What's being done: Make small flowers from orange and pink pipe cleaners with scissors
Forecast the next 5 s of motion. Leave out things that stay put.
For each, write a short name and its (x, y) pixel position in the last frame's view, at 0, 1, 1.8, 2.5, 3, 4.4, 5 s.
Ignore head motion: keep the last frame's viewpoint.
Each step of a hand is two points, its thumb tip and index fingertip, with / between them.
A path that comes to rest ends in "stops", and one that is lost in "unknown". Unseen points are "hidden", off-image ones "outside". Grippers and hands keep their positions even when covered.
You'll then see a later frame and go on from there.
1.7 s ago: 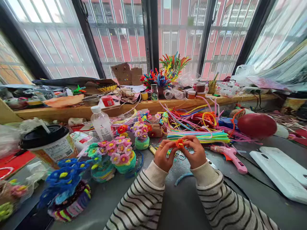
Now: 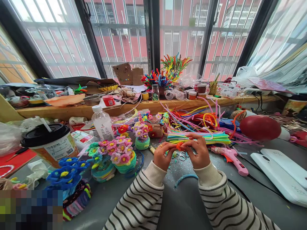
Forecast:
orange pipe cleaner flower: (180, 146) (177, 146) (168, 140) (151, 137) (152, 137) (161, 138) (165, 138)
small metal scissors: (182, 155) (182, 155) (182, 155) (182, 155) (182, 159) (171, 155) (176, 150)
left hand: (176, 149)/(178, 147) (174, 148)/(174, 146) (170, 145)/(171, 143) (151, 136)/(156, 137) (155, 138)/(156, 134) (164, 141)/(166, 143) (171, 146)/(168, 140)
right hand: (184, 146)/(182, 147) (187, 146)/(182, 148) (172, 154)/(171, 157) (182, 155)/(184, 154) (186, 162)/(189, 159) (169, 159)/(172, 164) (174, 151)/(173, 159)

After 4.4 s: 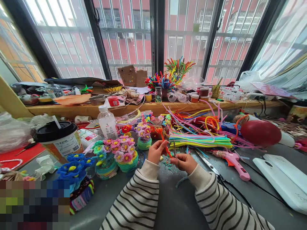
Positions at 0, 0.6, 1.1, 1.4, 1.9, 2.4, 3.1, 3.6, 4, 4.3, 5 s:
orange pipe cleaner flower: (163, 139) (167, 139) (173, 136) (176, 139) (173, 138) (172, 137) (172, 137) (174, 138) (171, 137) (173, 139) (172, 139)
left hand: (167, 141)/(168, 143) (173, 147)/(170, 141) (172, 147)/(172, 136) (174, 149)/(174, 136) (175, 148)/(170, 134) (175, 149)/(171, 147) (174, 149)/(172, 150) (176, 150)/(173, 152) (174, 147)/(172, 150) (177, 151)/(174, 153) (176, 150)/(174, 154)
right hand: (171, 159)/(174, 165) (176, 152)/(175, 160) (178, 161)/(169, 167) (177, 162)/(172, 169) (174, 161)/(173, 170) (172, 159)/(179, 166) (172, 160)/(180, 167) (174, 159)/(178, 168) (172, 159)/(179, 166) (176, 159)/(177, 168) (176, 158)/(180, 168)

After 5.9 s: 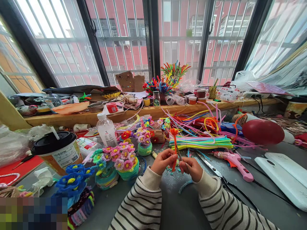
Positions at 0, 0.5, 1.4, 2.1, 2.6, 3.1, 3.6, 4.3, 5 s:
orange pipe cleaner flower: (175, 142) (173, 143) (172, 146) (173, 147) stops
right hand: (179, 162)/(182, 173) (178, 162)/(183, 172) (174, 164)/(181, 172) (174, 163)/(181, 173) (174, 163)/(178, 174) (177, 161)/(178, 174) (177, 160)/(181, 173) (179, 159)/(182, 172) (179, 158)/(182, 171)

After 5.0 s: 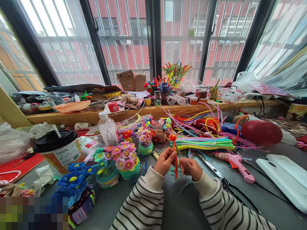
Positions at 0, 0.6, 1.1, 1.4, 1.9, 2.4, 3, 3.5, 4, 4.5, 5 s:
orange pipe cleaner flower: (175, 148) (175, 148) (169, 144) (168, 143) (166, 162) (171, 158) (170, 157) (169, 158) (170, 160) stops
small metal scissors: (180, 157) (180, 159) (182, 155) (184, 153) (186, 154) (180, 155) (178, 154) (176, 164) (176, 161) stops
left hand: (177, 152)/(175, 157) (178, 153)/(176, 158) (172, 149)/(172, 151) (171, 149)/(170, 146) (168, 148)/(172, 148) (171, 149)/(167, 141) (172, 151)/(170, 148) (171, 150)/(167, 146) (174, 152)/(169, 148) (174, 151)/(173, 155) (174, 151)/(172, 155)
right hand: (181, 158)/(183, 172) (178, 160)/(182, 171) (178, 159)/(180, 170) (179, 157)/(178, 165) (177, 159)/(177, 161) (177, 159)/(177, 167) (176, 160)/(178, 169) (175, 168)/(176, 174) (173, 167)/(180, 172) (173, 164)/(182, 172) (175, 167)/(177, 174)

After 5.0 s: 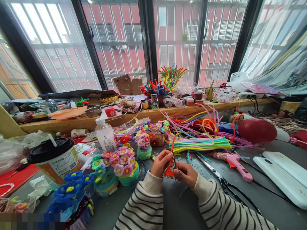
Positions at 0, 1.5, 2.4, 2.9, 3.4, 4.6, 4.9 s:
orange pipe cleaner flower: (170, 164) (173, 165) (173, 167) (173, 167) (172, 165) (174, 171) (174, 170)

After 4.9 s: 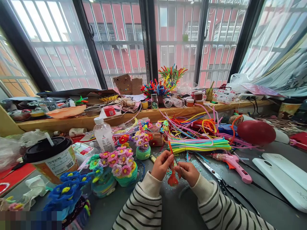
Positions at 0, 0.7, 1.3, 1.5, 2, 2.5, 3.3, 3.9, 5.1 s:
orange pipe cleaner flower: (173, 171) (173, 175) (170, 174) (170, 174) (171, 174) (170, 175) (178, 177) (176, 176) (172, 181)
right hand: (174, 167)/(180, 177) (184, 161)/(182, 179) (183, 164)/(179, 178) (179, 166)/(178, 179) (173, 170)/(183, 177) (179, 169)/(177, 182) (173, 168)/(182, 176) (173, 169)/(183, 176) (180, 166)/(177, 179)

